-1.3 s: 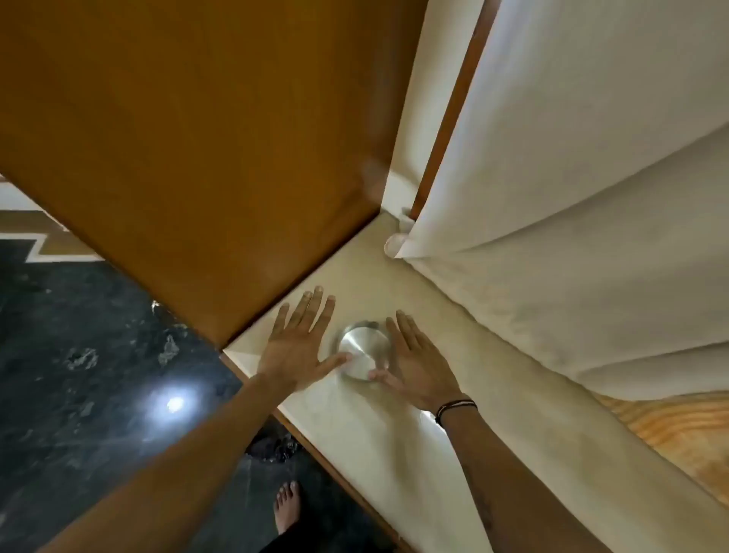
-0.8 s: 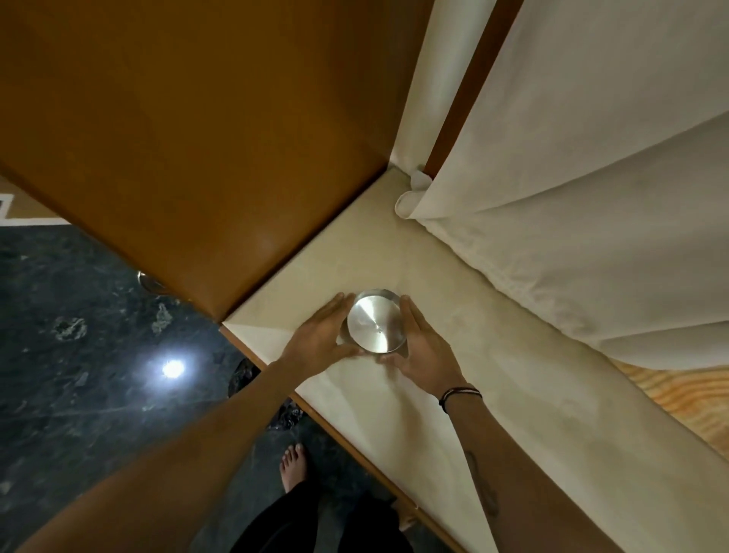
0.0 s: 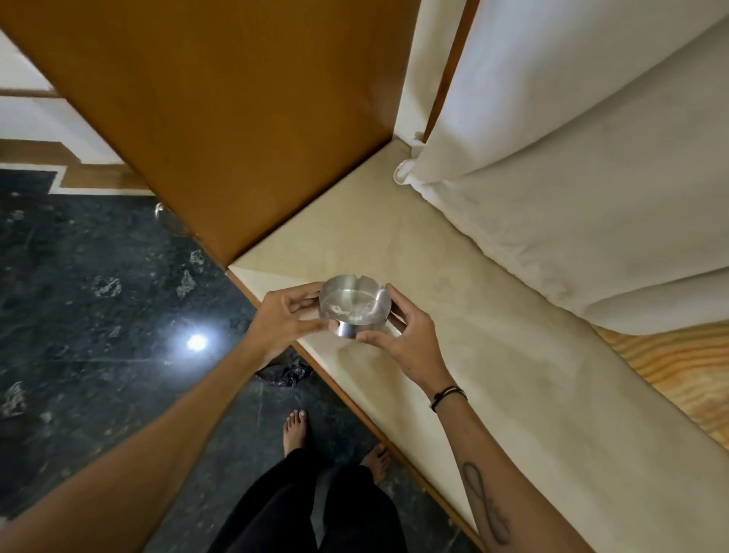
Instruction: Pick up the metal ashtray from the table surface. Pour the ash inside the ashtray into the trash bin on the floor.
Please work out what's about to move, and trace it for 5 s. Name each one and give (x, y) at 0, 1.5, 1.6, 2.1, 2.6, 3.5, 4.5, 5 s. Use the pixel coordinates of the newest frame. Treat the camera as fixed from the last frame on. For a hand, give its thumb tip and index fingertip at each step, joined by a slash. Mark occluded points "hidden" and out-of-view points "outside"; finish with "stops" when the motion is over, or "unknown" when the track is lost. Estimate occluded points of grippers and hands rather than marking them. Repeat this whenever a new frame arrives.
round metal ashtray: (354, 304) (259, 348) (264, 348) (271, 351) hidden hidden hidden hidden
left hand: (336, 330)/(331, 286) (245, 339)/(248, 351) (248, 338)/(250, 345) (266, 325)/(267, 334) unknown
right hand: (356, 343)/(387, 288) (268, 349)/(274, 344) (270, 343)/(276, 342) (277, 339)/(282, 339) (262, 384)/(268, 349) (268, 374)/(261, 348) (246, 382)/(263, 342) (245, 384)/(261, 342)

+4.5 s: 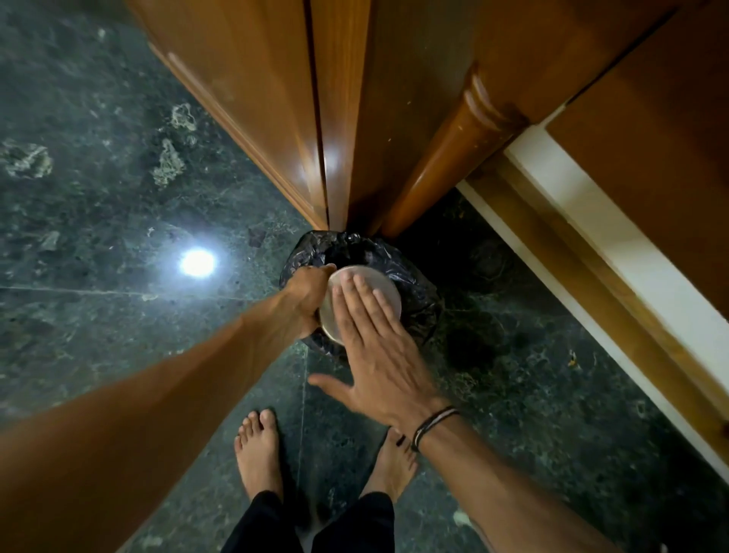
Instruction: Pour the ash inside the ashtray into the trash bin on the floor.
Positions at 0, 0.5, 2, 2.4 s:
right hand: (313, 373)/(348, 282) (310, 379)/(345, 282) (352, 372)/(350, 289) (342, 371)/(349, 282)

